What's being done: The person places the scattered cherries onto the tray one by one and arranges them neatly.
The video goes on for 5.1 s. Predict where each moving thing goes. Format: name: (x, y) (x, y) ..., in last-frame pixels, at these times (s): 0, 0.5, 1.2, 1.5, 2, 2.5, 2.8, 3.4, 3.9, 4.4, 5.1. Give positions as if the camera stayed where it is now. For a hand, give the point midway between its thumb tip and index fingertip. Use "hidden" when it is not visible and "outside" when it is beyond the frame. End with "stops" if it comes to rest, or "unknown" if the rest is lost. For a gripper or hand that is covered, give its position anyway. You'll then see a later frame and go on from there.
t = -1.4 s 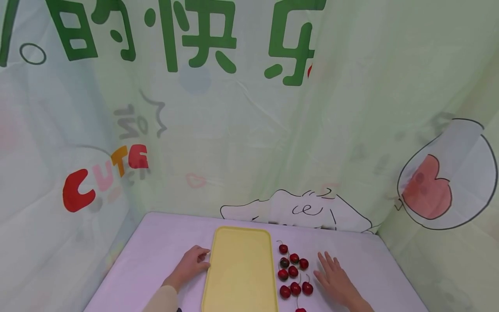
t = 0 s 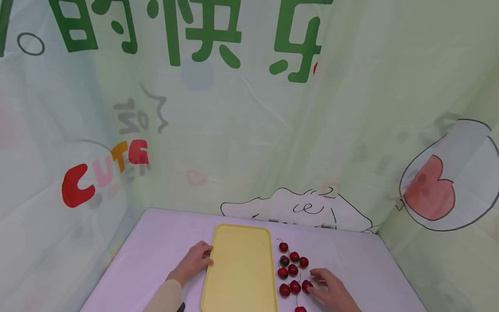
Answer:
red cherry: (306, 286) (307, 284) (308, 280) (309, 263) (291, 239) (270, 233) (259, 233) (241, 237) (235, 239) (231, 242) (229, 242)
right hand: (318, 280) (316, 283) (317, 279) (319, 262) (303, 238) (281, 233) (271, 232) (253, 235) (246, 238) (244, 242) (241, 240)

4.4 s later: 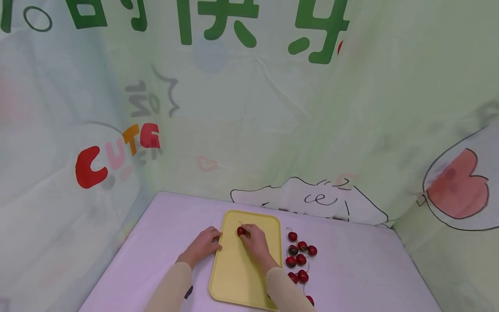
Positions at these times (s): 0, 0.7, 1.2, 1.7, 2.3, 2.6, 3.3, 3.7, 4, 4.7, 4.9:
red cherry: (312, 250) (312, 250) (312, 250) (312, 250) (312, 250) (312, 250) (312, 249) (312, 248) (312, 245) (301, 230) (295, 227)
right hand: (253, 231) (250, 229) (260, 226) (294, 227) (328, 238) (330, 244) (326, 247) (324, 246) (325, 244) (312, 229) (307, 225)

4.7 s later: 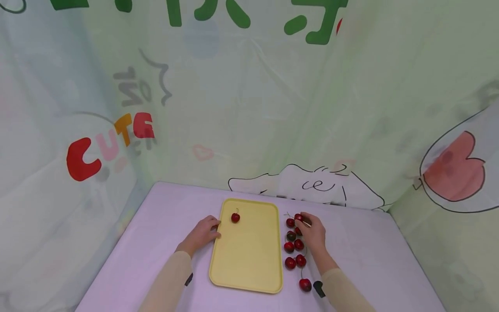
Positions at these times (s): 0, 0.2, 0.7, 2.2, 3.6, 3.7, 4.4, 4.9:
red cherry: (299, 218) (293, 214) (278, 212) (256, 215) (251, 217) stops
right hand: (310, 216) (304, 213) (288, 210) (266, 214) (267, 211) (272, 210) (300, 211) (315, 218)

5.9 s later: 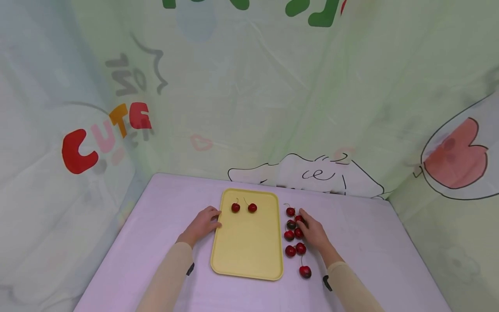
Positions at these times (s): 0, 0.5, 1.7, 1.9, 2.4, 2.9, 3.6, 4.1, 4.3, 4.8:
red cherry: (299, 219) (299, 219) (297, 213) (295, 208) (282, 202) (272, 203) (267, 207) stops
red cherry: (305, 271) (305, 271) (305, 271) (305, 271) (292, 266) (288, 262) hidden hidden hidden hidden
right hand: (310, 214) (309, 214) (307, 210) (306, 205) (293, 199) (283, 200) (278, 204) stops

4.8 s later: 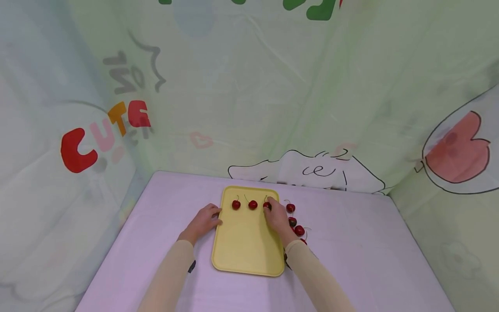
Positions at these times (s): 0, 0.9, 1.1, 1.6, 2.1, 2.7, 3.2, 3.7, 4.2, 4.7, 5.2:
red cherry: (299, 230) (299, 230) (299, 230) (299, 230) (299, 230) (299, 230) (301, 228) (303, 227) (307, 218) (291, 209) (261, 210)
right hand: (278, 202) (307, 207) (314, 211) (322, 225) (319, 229) (315, 225) (311, 223) (312, 221) (317, 212) (300, 204) (269, 204)

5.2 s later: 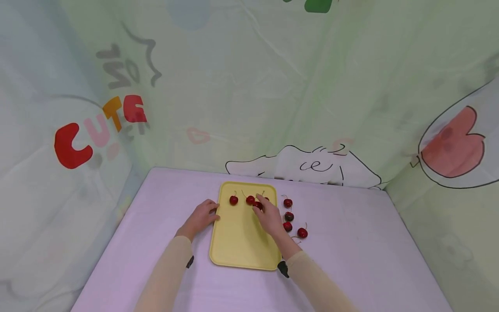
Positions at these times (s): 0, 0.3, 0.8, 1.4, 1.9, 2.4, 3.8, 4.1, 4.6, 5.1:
red cherry: (258, 205) (244, 210) (233, 218) stops
red cherry: (302, 233) (302, 233) (302, 233) (302, 233) (302, 233) (302, 233) (301, 231) (301, 230) (299, 226) (297, 221)
right hand: (266, 200) (253, 205) (241, 213) (239, 212) (247, 211) (277, 207) (313, 227) (312, 227) unknown

